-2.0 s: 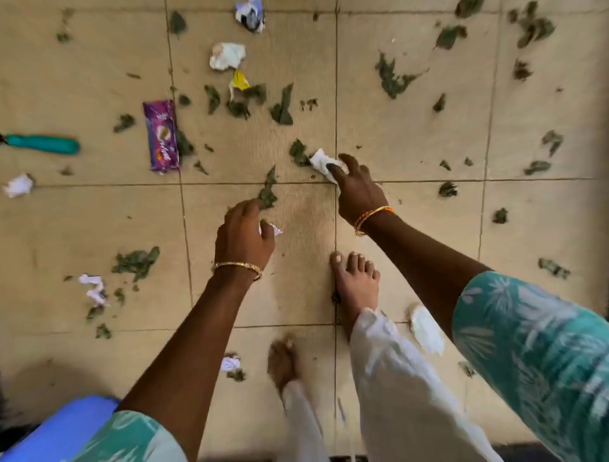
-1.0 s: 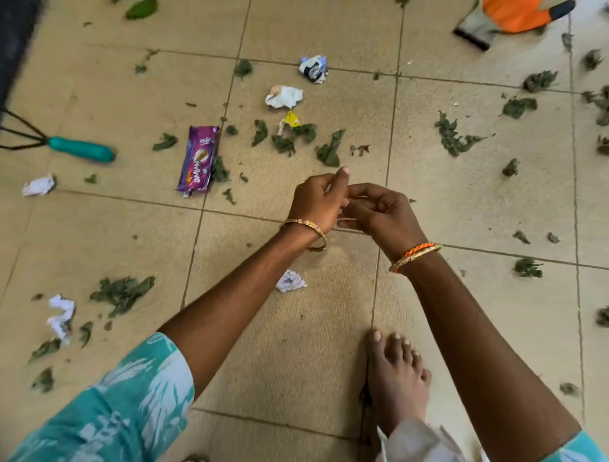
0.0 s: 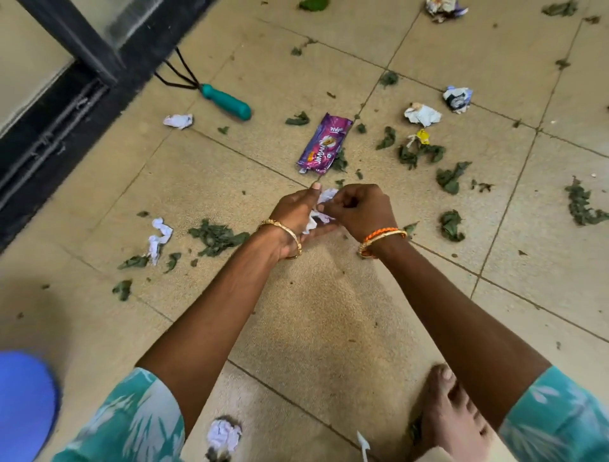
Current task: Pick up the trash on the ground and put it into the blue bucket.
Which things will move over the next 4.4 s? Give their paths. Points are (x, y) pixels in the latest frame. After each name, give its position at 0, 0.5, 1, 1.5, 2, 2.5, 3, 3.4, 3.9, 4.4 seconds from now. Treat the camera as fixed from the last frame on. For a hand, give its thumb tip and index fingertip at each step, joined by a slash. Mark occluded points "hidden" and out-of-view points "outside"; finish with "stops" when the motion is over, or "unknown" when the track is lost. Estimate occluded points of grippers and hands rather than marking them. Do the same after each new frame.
crumpled white tissue: (310, 224) (290, 216) (268, 207) hidden hidden hidden hidden hidden hidden hidden
crumpled white paper: (325, 202) (306, 202) (286, 202) hidden hidden hidden hidden hidden hidden hidden
purple snack wrapper: (324, 144) (319, 140) (282, 177) (178, 234) (94, 318) (137, 344) (131, 383) (147, 351) (147, 230) (159, 163)
twisted white paper strip: (159, 238) (159, 238) (159, 238) (156, 237) (153, 235) (124, 334) hidden hidden hidden hidden
crumpled white paper ball: (224, 435) (224, 435) (224, 435) (224, 435) (224, 435) (224, 435) (224, 429) (158, 335) (139, 201) (156, 145)
left hand: (320, 187)/(334, 198) (271, 177)/(266, 185) (256, 164)/(284, 177) (164, 238)/(161, 234) (73, 307)/(81, 323) (112, 318)/(128, 328) (126, 364)/(119, 380) (136, 311)/(148, 334) (126, 194)/(134, 210) (154, 144)/(158, 142)
right hand: (320, 206)/(328, 208) (322, 154)/(317, 147) (289, 180)/(287, 177) (223, 211)/(213, 205) (163, 239)/(162, 245) (126, 335)/(126, 326) (237, 442)/(201, 430) (163, 336)/(164, 324) (174, 175)/(168, 174) (191, 127)/(166, 114)

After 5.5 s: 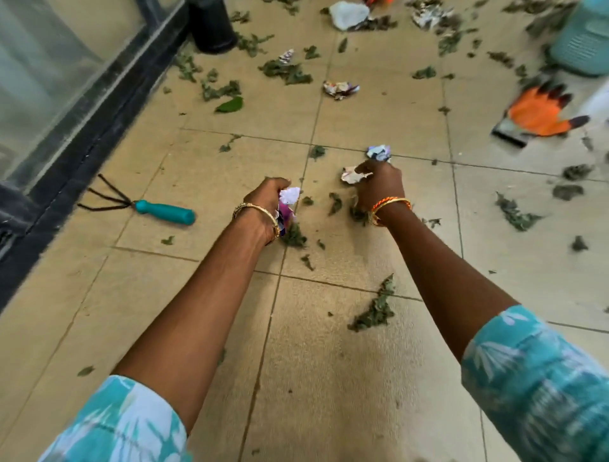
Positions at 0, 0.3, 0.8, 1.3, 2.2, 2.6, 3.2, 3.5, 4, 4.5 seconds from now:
purple snack wrapper: (285, 215) (297, 205) (316, 210) (308, 215) (313, 215) (323, 214) (475, 279) (527, 354) outside outside
crumpled white paper ball: (289, 195) (306, 185) (329, 186) (319, 195) (326, 193) (337, 195) (503, 266) (564, 350) outside outside
small yellow wrapper: (364, 194) (364, 194) (364, 194) (374, 173) (347, 181) (333, 185) (471, 275) (568, 339) outside outside
left hand: (287, 183)/(295, 192) (307, 175)/(311, 181) (330, 177)/(329, 183) (317, 183)/(320, 195) (325, 186)/(328, 195) (338, 178)/(350, 190) (507, 261)/(514, 278) (571, 341)/(574, 355) outside outside
right hand: (359, 182)/(354, 172) (356, 165)/(358, 167) (364, 173)/(366, 176) (374, 162)/(384, 166) (377, 166)/(371, 160) (387, 170)/(385, 166) (523, 294)/(536, 302) (536, 409)/(535, 410) outside outside

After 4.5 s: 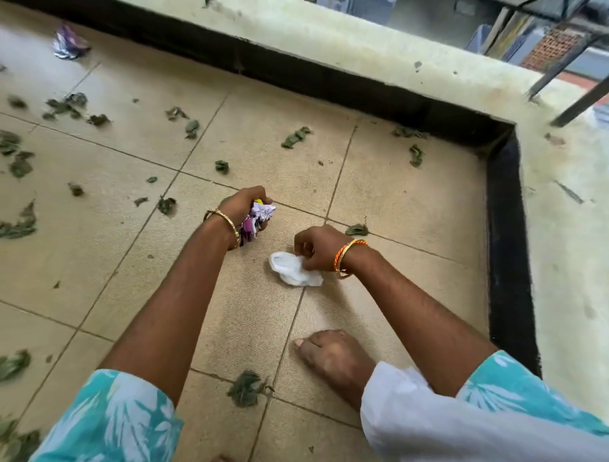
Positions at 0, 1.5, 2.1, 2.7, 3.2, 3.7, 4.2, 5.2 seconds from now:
purple snack wrapper: (248, 227) (53, 239) outside hidden hidden hidden hidden hidden
crumpled white paper ball: (263, 211) (44, 211) hidden hidden hidden hidden hidden hidden
small yellow wrapper: (258, 202) (25, 208) hidden hidden hidden hidden hidden hidden
flat white tissue: (294, 269) (33, 196) outside hidden hidden hidden hidden hidden
left hand: (266, 201)/(269, 208) (34, 192)/(53, 198) unknown
right hand: (305, 266)/(300, 256) (40, 199)/(33, 200) outside unknown

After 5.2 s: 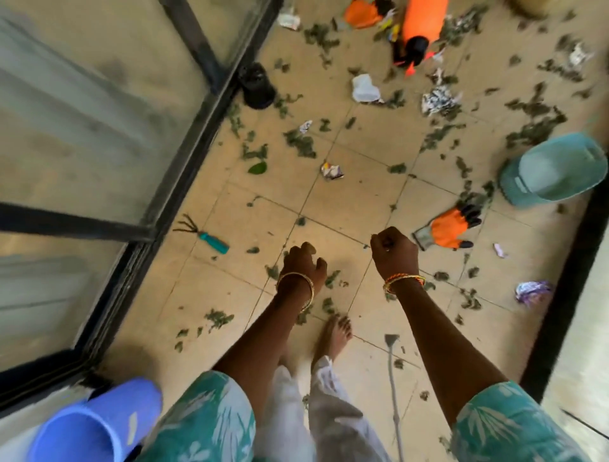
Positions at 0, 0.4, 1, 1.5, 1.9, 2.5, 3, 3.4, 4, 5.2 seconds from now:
crumpled multicolored paper: (331, 171) (331, 171) (331, 171) (332, 158) (325, 120) (276, 130) (291, 127) (319, 123) (332, 117) (344, 125)
small printed paper scrap: (304, 127) (304, 127) (304, 127) (304, 127) (304, 127) (304, 131) (309, 129) (324, 117) hidden hidden
white plastic bag piece: (365, 90) (365, 90) (365, 90) (365, 90) (365, 90) (365, 90) (365, 90) (365, 90) (362, 77) (349, 122)
dark twisted wrapper: (380, 102) (380, 102) (380, 102) (380, 102) (380, 102) (380, 102) (380, 102) (380, 102) hidden (372, 114)
left hand: (320, 257)/(313, 251) (343, 204)/(328, 186) (321, 163)/(317, 160) (321, 137)/(323, 137) (332, 113)/(329, 114) (283, 126)/(277, 127) (291, 123)/(291, 126) (322, 113)/(326, 112) (336, 109)/(336, 108) (356, 111)/(357, 107)
right hand: (375, 238)/(376, 245) (410, 190)/(409, 182) (340, 173)/(337, 165) (336, 157)/(333, 154) (329, 122)/(326, 121) (313, 133)/(305, 130) (316, 130)/(313, 127) (326, 116)/(326, 116) (364, 100)/(366, 86) (381, 116)/(379, 109)

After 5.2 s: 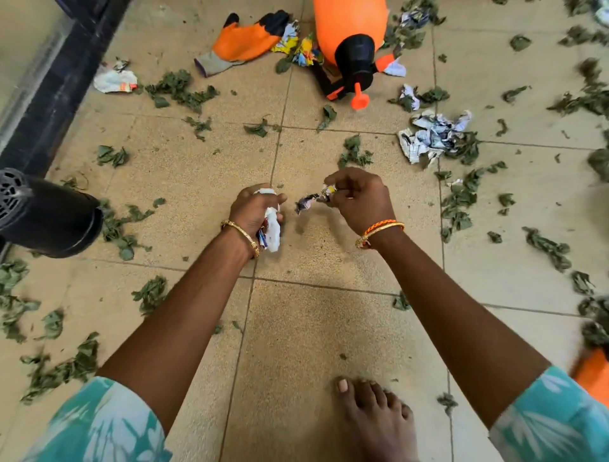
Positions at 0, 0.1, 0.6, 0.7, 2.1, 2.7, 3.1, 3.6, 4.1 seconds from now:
crumpled multicolored paper: (263, 237) (278, 234) (403, 247) (415, 251) hidden hidden hidden hidden hidden
white plastic bag piece: (272, 227) (289, 228) (418, 248) (430, 254) outside outside outside (521, 279) (444, 241)
purple and silver wrapper: hidden hidden hidden hidden outside outside outside (589, 254) (476, 213)
left hand: (278, 202)/(276, 194) (309, 196)/(310, 186) (438, 214)/(433, 219) (457, 222)/(447, 228) outside outside outside (579, 234)/(576, 242) (447, 193)/(451, 195)
right hand: (336, 196)/(326, 184) (344, 206)/(351, 187) (492, 258)/(482, 248) (534, 282)/(522, 270) outside outside outside (561, 237)/(574, 232) (476, 204)/(470, 198)

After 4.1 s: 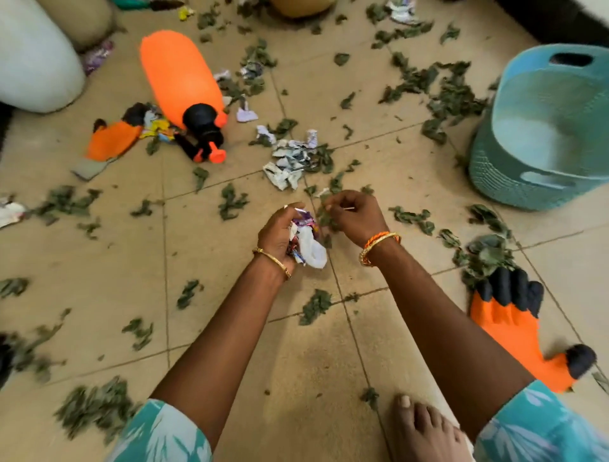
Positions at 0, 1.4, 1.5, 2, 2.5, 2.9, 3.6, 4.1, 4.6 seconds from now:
white plastic bag piece: (312, 249) (246, 254) (248, 247) (248, 206) (255, 211) (233, 201) (237, 215) (228, 214) (224, 209)
purple and silver wrapper: (304, 222) (245, 216) (246, 210) (224, 183) (226, 178) (210, 168) (222, 172) (207, 176) (204, 167)
crumpled newspaper piece: (282, 175) (277, 229) (273, 238) (267, 185) (277, 176) (244, 172) hidden hidden hidden
crumpled newspaper piece: (293, 159) (293, 159) (303, 174) (293, 159) (269, 189) hidden hidden hidden hidden
crumpled newspaper strip: (297, 146) (297, 146) (297, 146) (297, 146) (297, 146) (288, 147) (250, 160) (222, 167) (216, 161)
small crumpled white scrap: (265, 134) (265, 134) (265, 134) (265, 134) (265, 134) (265, 134) (265, 134) (265, 134) (256, 117)
left hand: (298, 208)/(299, 209) (252, 199)/(253, 213) (250, 191)/(252, 206) (237, 175)/(235, 180) (247, 171)/(251, 172) (226, 166)/(225, 168) (238, 164)/(248, 168) (225, 172)/(229, 175) (220, 154)/(225, 161)
right hand: (328, 206)/(320, 204) (286, 182)/(278, 179) (298, 176)/(293, 165) (305, 165)/(300, 158) (265, 191)/(265, 186) (276, 155)/(282, 135) (250, 161)/(254, 161) (259, 121)/(264, 126) (254, 111)/(259, 114)

